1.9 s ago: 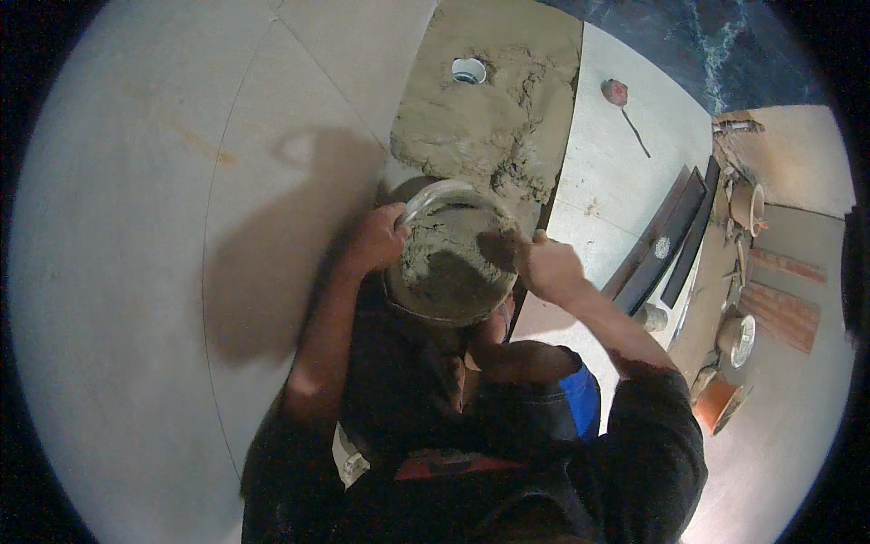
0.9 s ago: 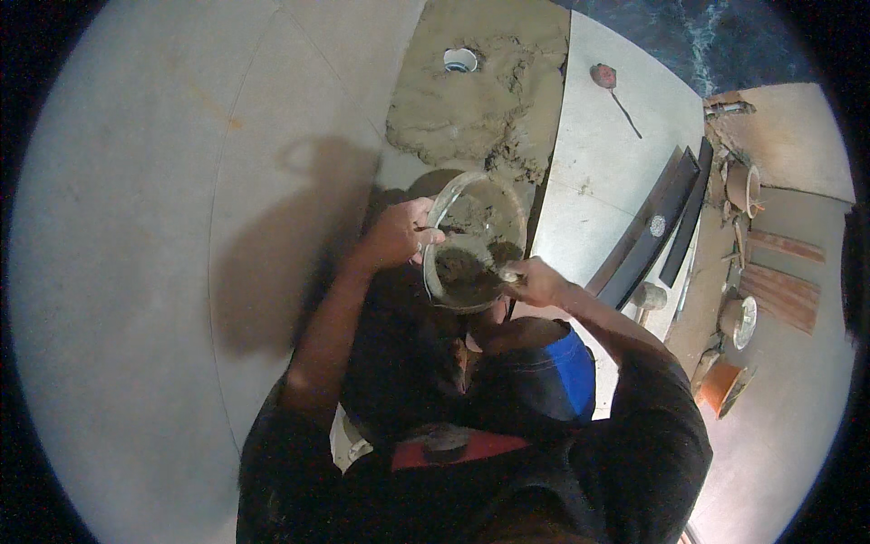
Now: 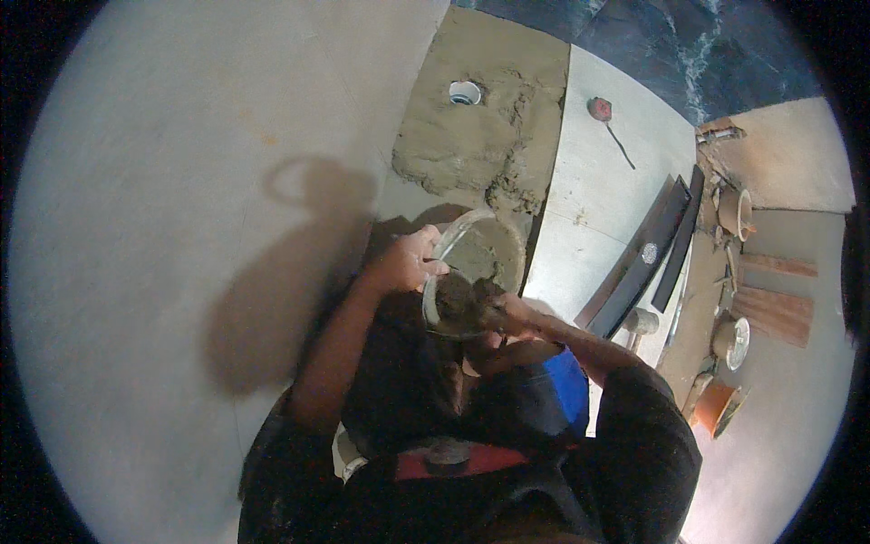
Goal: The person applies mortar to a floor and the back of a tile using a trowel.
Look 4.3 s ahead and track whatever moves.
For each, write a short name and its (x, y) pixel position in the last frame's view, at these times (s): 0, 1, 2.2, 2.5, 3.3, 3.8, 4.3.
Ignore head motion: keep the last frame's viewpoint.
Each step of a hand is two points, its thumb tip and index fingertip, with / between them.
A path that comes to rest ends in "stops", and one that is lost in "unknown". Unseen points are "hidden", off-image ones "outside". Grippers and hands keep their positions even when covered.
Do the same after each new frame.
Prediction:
white mortar bucket: (472, 273) (470, 277) (440, 265) stops
wooden-handled trowel: (476, 302) (475, 307) (502, 160) (493, 185) (471, 175) (444, 172) (445, 160)
left hand: (448, 269)/(444, 250) (442, 268)/(434, 253) (375, 268)/(371, 249) (376, 268)/(372, 254) (374, 279)/(372, 267) (377, 275)/(374, 262) (378, 273)/(374, 263)
right hand: (490, 316)/(487, 309) (489, 322)/(484, 319) (509, 206)/(517, 189) (504, 217)/(513, 207) (484, 181)/(478, 198) (463, 180)/(466, 190) (476, 168)/(475, 159)

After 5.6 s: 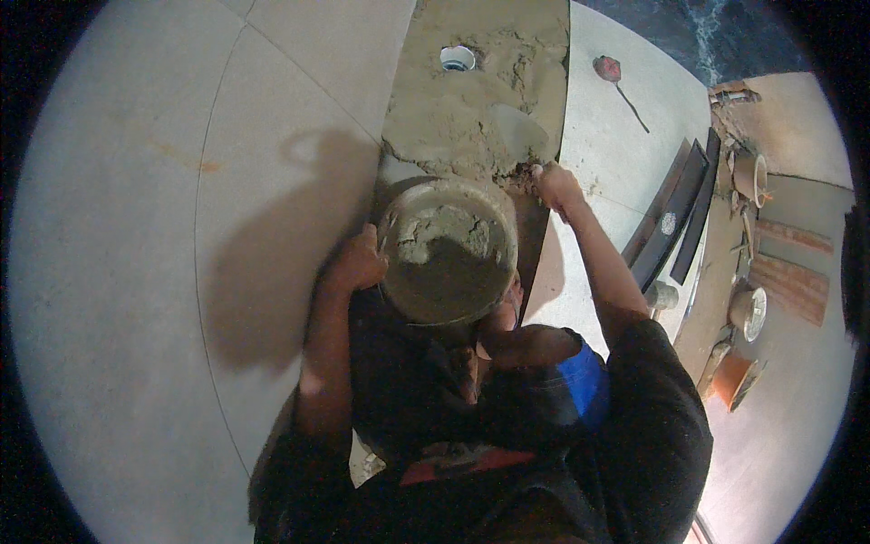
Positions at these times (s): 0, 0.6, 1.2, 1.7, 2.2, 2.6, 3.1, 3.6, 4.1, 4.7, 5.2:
white mortar bucket: (447, 252) (466, 254) (430, 225) (422, 237) (430, 229) stops
wooden-handled trowel: (527, 147) (522, 226) (472, 219) (459, 228) (447, 265) (528, 219) (539, 172) (544, 173) (548, 168) (552, 184) (544, 175)
left hand: (384, 256)/(368, 229) (415, 240)/(408, 229) (413, 208)/(400, 191) (427, 218)/(414, 204) (410, 207)/(398, 196) (382, 200)/(371, 204) stops
right hand: (533, 168)/(544, 171) (556, 279)/(560, 263) (494, 232)/(492, 219) (485, 240)/(484, 234) (466, 287)/(463, 280) (544, 275)/(544, 256) (548, 214)/(557, 197) (546, 212)/(555, 201) (546, 206)/(558, 199) (530, 211)/(548, 207) (525, 207)/(541, 204)

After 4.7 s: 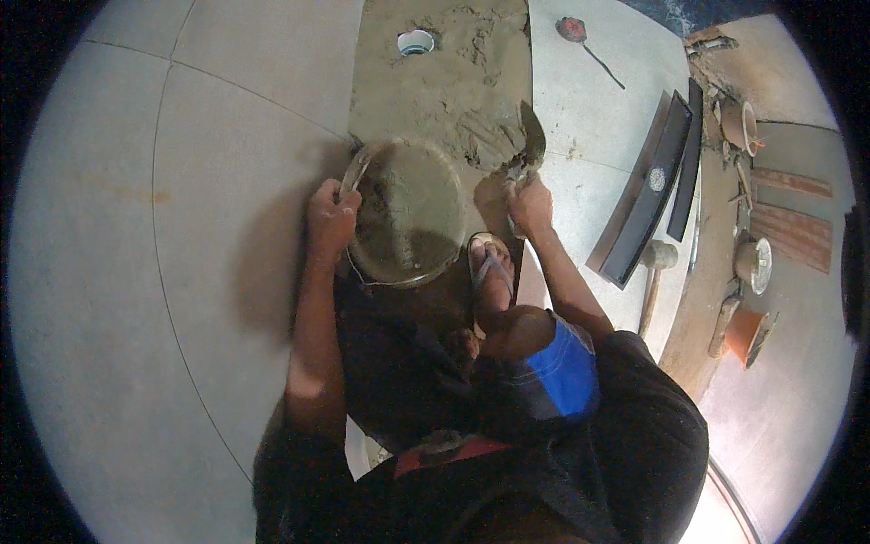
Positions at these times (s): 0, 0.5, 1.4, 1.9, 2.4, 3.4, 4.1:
wooden-handled trowel: (530, 152) (522, 145) (529, 110) (554, 121) (512, 135) (505, 95) (482, 88)
right hand: (511, 183)/(530, 177) (507, 180)/(524, 175) (555, 126)/(561, 119) (569, 134)/(565, 140) (547, 148)/(546, 138) (509, 94)/(495, 106) (481, 102)/(478, 114)

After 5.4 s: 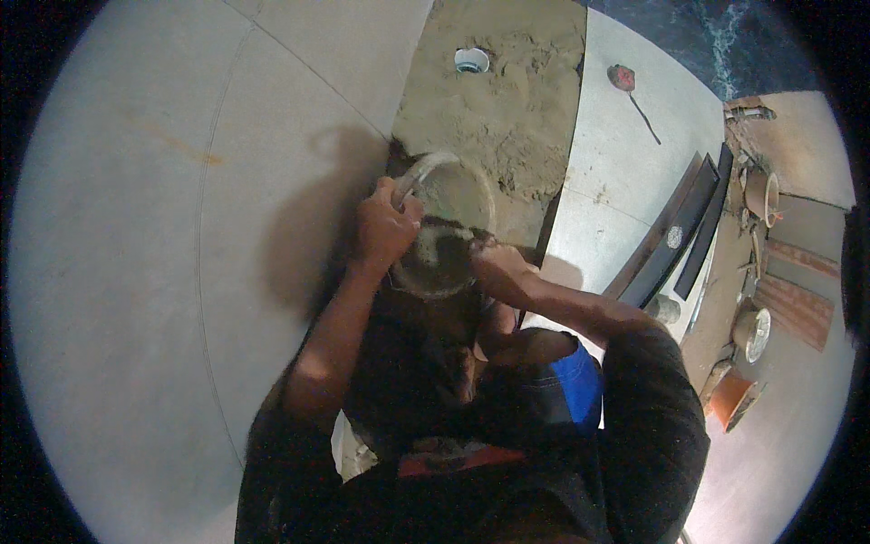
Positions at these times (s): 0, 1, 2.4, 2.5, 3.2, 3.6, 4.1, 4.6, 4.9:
wooden-handled trowel: (459, 249) (449, 255) (559, 77) (561, 77) (560, 76) (557, 79) (550, 99) (547, 74) (548, 73)
left hand: (419, 205)/(404, 192) (411, 201)/(397, 198) (386, 192)/(377, 199) stops
right hand: (487, 264)/(485, 251) (480, 268)/(471, 268) (559, 80)/(547, 84) (561, 80)/(549, 82) (566, 78)/(550, 80) (555, 79)/(547, 80) (546, 101)/(539, 98) (545, 70)/(536, 73) (545, 74)/(538, 75)

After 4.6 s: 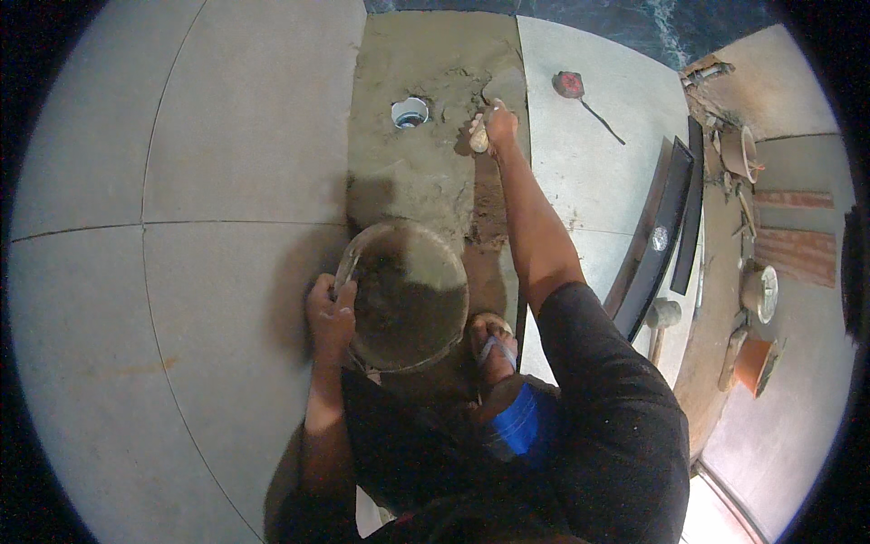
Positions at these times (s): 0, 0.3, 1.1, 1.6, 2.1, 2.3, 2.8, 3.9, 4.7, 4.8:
wooden-handled trowel: (493, 103) (495, 101) (510, 192) (507, 232) (494, 204) (501, 216) (504, 120) (485, 133) (439, 281) (440, 285)
left hand: (350, 283)/(344, 292) (352, 285)/(346, 293) (350, 283)/(342, 293) (352, 284)/(344, 292) (357, 282)/(348, 290) (352, 282)/(343, 290) (353, 285)/(345, 292) (356, 282)/(346, 288) (376, 292)/(359, 282) (376, 288)/(360, 278)
right hand: (491, 100)/(483, 104) (492, 104)/(486, 106) (506, 202)/(493, 208) (507, 247)/(493, 255) (514, 241)/(512, 244) (538, 224)/(540, 212) (535, 127)/(538, 121) (507, 181)/(507, 181) (471, 301)/(457, 284) (476, 303)/(462, 283)

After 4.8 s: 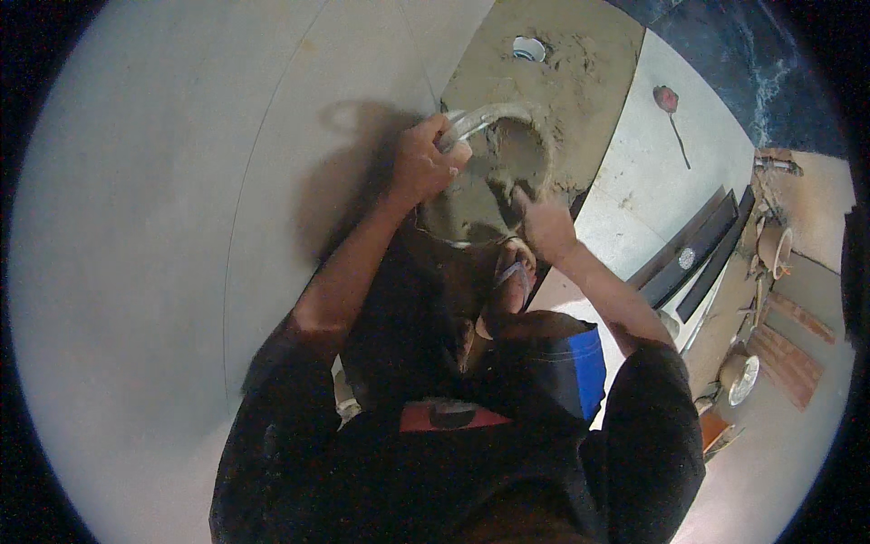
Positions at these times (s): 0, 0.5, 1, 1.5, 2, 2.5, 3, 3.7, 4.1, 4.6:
white mortar bucket: (483, 174) (479, 177) (484, 176) (493, 183) (483, 183) (501, 199) (488, 206) (473, 216) stops
wooden-handled trowel: (503, 188) (508, 192) (495, 208) (528, 207) (515, 214) (505, 244) (518, 225) (556, 128) (517, 75) (513, 76)
left hand: (465, 149)/(451, 137) (459, 149)/(446, 138) (465, 150)/(455, 138) (489, 170)/(473, 157) (499, 195)/(487, 178) (495, 201)/(484, 186) (466, 175)/(453, 171) (449, 182)/(438, 186) stops
right hand: (529, 217)/(523, 195) (537, 217)/(530, 191) (529, 229)/(518, 201) (539, 232)/(540, 205) (521, 236)/(525, 219) (509, 258)/(500, 250) (551, 268)/(534, 257) (570, 171)/(558, 163) (504, 106)/(520, 99) (530, 93)/(527, 101)

